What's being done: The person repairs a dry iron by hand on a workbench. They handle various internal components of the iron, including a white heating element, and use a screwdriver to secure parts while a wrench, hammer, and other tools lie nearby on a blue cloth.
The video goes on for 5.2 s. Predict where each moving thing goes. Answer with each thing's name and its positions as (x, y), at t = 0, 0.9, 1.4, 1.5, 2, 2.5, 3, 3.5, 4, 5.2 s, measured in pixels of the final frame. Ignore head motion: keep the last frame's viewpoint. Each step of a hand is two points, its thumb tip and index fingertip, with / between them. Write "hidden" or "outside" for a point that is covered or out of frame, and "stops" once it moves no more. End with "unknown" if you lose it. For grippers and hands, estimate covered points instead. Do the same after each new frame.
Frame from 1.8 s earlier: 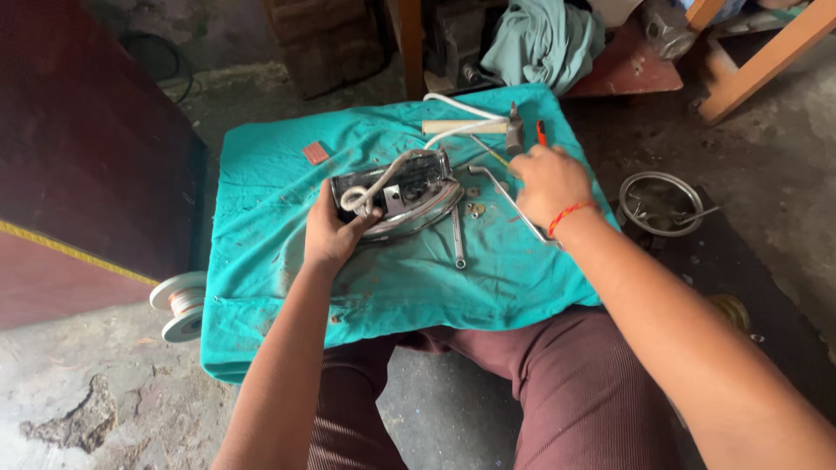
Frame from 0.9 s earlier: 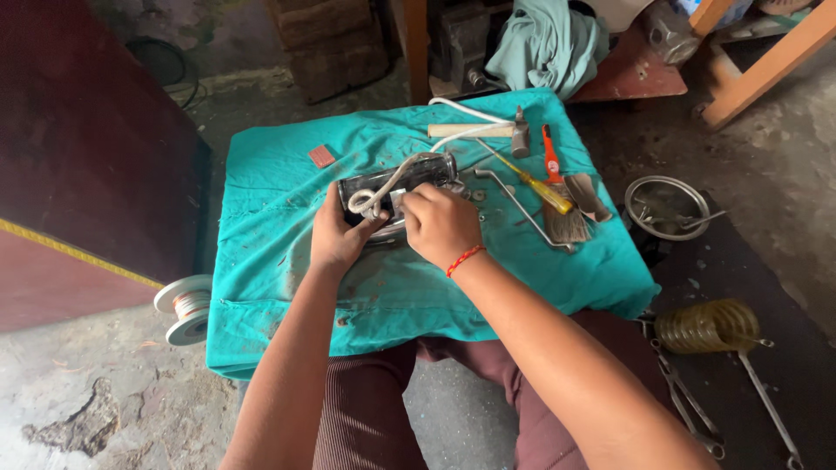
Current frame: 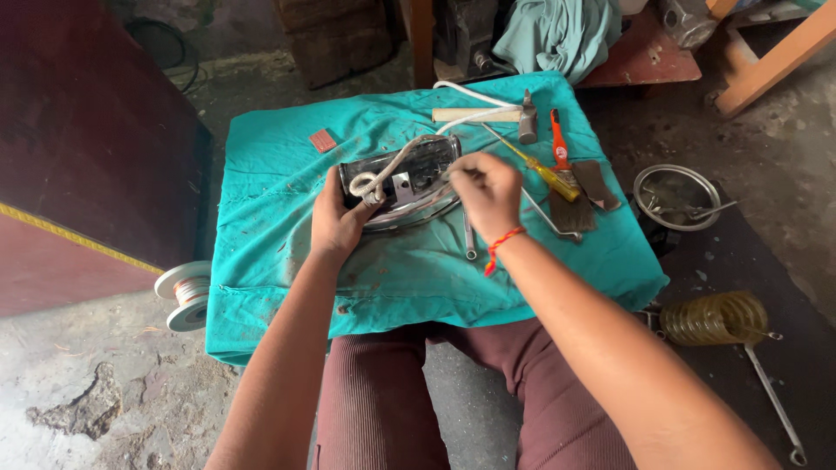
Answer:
chrome iron body with black handle: (398, 185) (397, 165) (391, 161) (390, 158) (389, 154) (390, 155) (390, 151) (389, 149) (387, 148) (389, 157)
left hand: (382, 195)/(357, 177) (362, 183)/(346, 155) (352, 179)/(342, 156) (352, 178)/(341, 154) (350, 176)/(338, 150) (352, 173)/(340, 149) (350, 171)/(341, 151) (349, 168)/(343, 151) (349, 169)/(341, 150) (351, 174)/(337, 147)
right hand: (455, 173)/(452, 171) (467, 173)/(472, 169) (427, 182)/(429, 175) (428, 185)/(429, 180) (423, 185)/(423, 178) (416, 180)/(422, 177) (420, 179)/(417, 169) (415, 180)/(419, 178) (411, 183)/(414, 173) (447, 177)/(445, 162)

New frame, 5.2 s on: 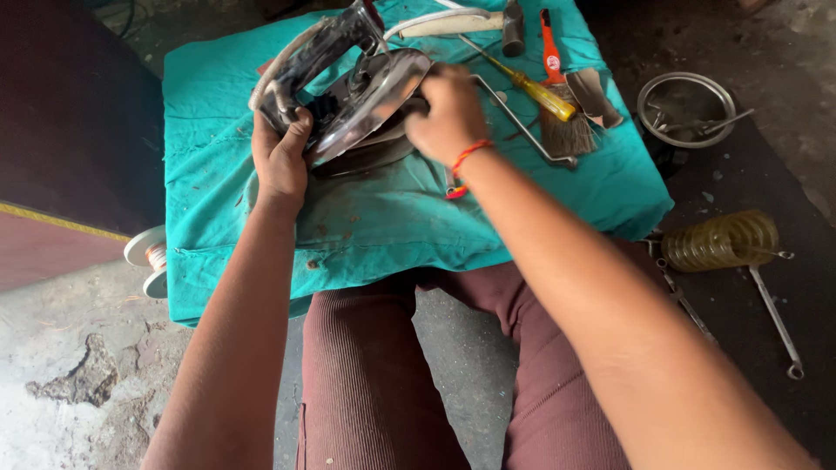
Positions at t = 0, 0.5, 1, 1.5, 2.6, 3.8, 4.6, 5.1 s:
chrome iron body with black handle: (346, 89) (345, 87) (352, 108) (358, 108) (350, 111) (337, 92) (329, 89) (337, 90)
left hand: (304, 113)/(285, 82) (301, 112)/(282, 83) (319, 120)/(299, 103) (330, 122)/(301, 90) (321, 130)/(292, 92) (293, 117)/(269, 92) (291, 117)/(265, 89) (297, 123)/(267, 87)
right hand: (416, 108)/(413, 91) (433, 119)/(429, 91) (436, 116)/(431, 70) (432, 117)/(428, 82) (435, 110)/(434, 83) (429, 112)/(424, 76) (453, 82)/(452, 66) (386, 150)/(380, 111)

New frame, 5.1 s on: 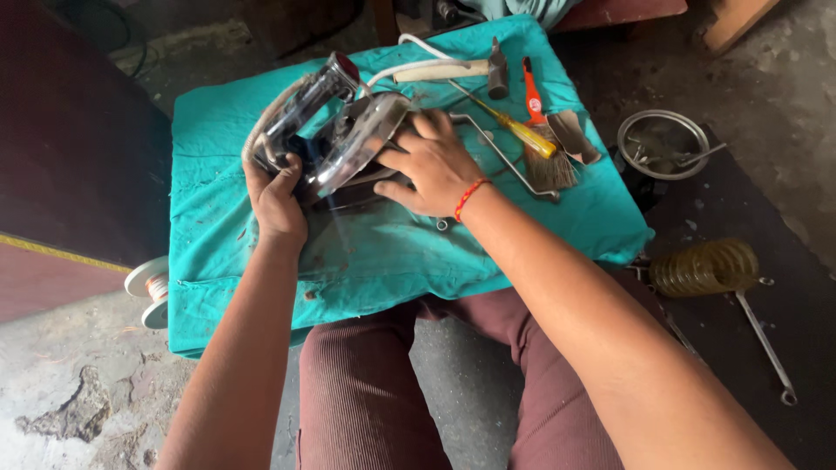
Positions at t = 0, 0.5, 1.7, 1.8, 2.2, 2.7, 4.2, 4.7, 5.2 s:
right hand: (379, 188)/(373, 151) (417, 154)/(419, 147) (469, 148)/(458, 142) (465, 153)/(455, 148) (465, 162)/(459, 159) (431, 144)/(429, 138) (369, 154)/(372, 136) (357, 155)/(369, 133) (365, 137)/(367, 134)

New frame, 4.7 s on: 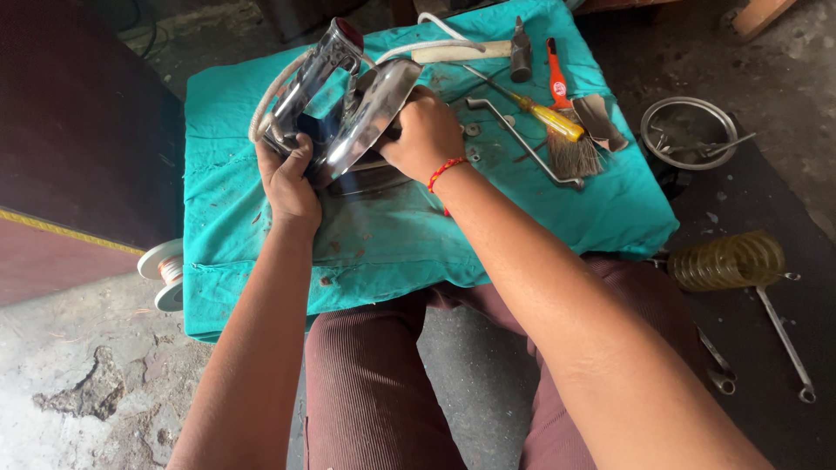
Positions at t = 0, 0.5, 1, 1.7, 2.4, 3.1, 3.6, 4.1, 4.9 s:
right hand: (375, 140)/(387, 118) (385, 121)/(386, 118) (391, 106)/(395, 119) (395, 107)/(401, 119) (398, 105)/(402, 117) (398, 105)/(394, 113) (382, 121)/(398, 127) stops

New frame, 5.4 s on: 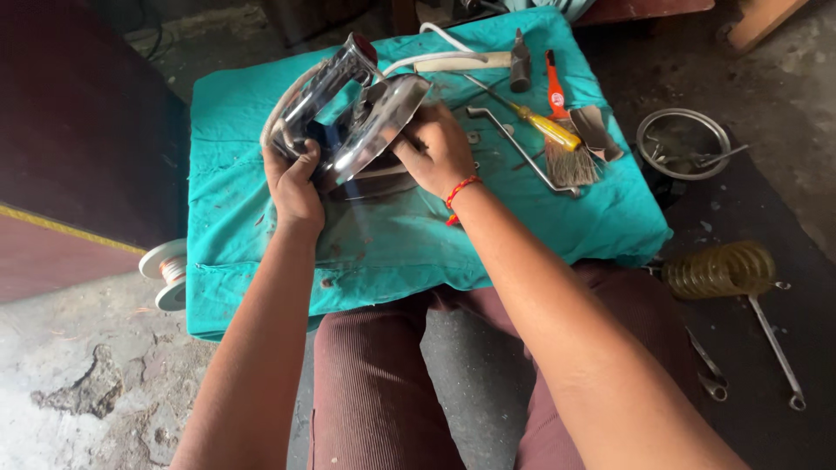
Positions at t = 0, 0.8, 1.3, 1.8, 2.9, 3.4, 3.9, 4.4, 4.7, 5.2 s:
right hand: (383, 135)/(393, 132) (385, 154)/(385, 132) (389, 164)/(381, 138) (394, 148)/(387, 133) (396, 147)/(386, 128) (383, 156)/(390, 127) (386, 142)/(395, 121) stops

